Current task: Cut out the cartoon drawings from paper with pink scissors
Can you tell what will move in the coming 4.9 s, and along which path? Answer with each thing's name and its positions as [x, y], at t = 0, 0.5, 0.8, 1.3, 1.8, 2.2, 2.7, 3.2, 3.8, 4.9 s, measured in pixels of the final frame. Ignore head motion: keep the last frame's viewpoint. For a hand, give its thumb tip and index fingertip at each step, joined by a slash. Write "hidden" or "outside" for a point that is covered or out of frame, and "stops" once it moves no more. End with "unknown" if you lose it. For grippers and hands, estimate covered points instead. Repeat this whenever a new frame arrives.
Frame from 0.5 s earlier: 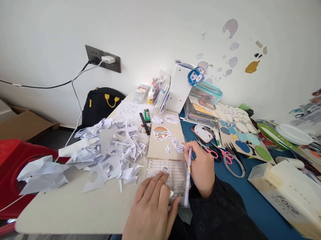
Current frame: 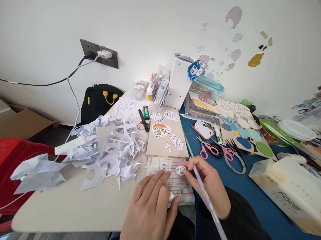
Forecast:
lilac patterned pen: [207, 199] [200, 204] [225, 181] [208, 165] [205, 163] [206, 163] [206, 164] [206, 165] [207, 166] [222, 177]
white pen cap: [172, 197] [180, 202] [183, 202] [186, 205] [187, 205] [187, 205] [188, 205] [188, 204] [188, 205] [177, 197]
left hand: [174, 194]/[174, 197] [180, 198]/[178, 198] [183, 199]/[178, 197] [183, 200]/[179, 198] [181, 200]/[182, 193] [181, 200]/[183, 191] [181, 201]/[183, 190] [181, 201]/[183, 191] [181, 200]/[182, 192] [175, 195]/[180, 194]
right hand: [185, 169]/[191, 172] [177, 171]/[179, 174] [192, 153]/[182, 170] [178, 159]/[187, 170] [177, 160]/[185, 172] [178, 160]/[186, 171] [179, 162]/[185, 171] [179, 163]/[184, 173] [181, 164]/[186, 173] [196, 159]/[194, 177]

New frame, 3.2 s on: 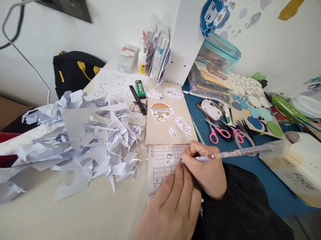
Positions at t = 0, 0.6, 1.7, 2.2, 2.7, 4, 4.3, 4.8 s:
lilac patterned pen: [225, 155] [227, 156] [260, 174] [247, 186] [278, 233] [216, 174] [221, 205] [310, 209]
white pen cap: [202, 200] [202, 200] [191, 196] hidden hidden [212, 129] [205, 159] outside
left hand: [194, 198]/[193, 183] [192, 195]/[192, 184] [188, 196]/[192, 192] [190, 200]/[195, 205] [193, 222]/[197, 218] [198, 196]/[189, 173] [187, 192]/[187, 177] outside
right hand: [187, 152]/[196, 164] [190, 152]/[198, 164] [219, 151]/[214, 172] [194, 178]/[210, 195] [200, 199]/[206, 225] [208, 137]/[198, 135] [207, 178]/[198, 180] [261, 201]/outside

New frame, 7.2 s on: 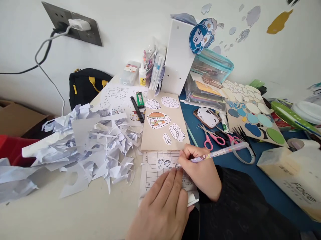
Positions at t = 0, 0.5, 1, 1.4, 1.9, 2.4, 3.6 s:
right hand: [171, 149]/[185, 167] [181, 156]/[190, 167] [182, 157]/[191, 167] [182, 158]/[190, 168] [182, 157]/[191, 168] stops

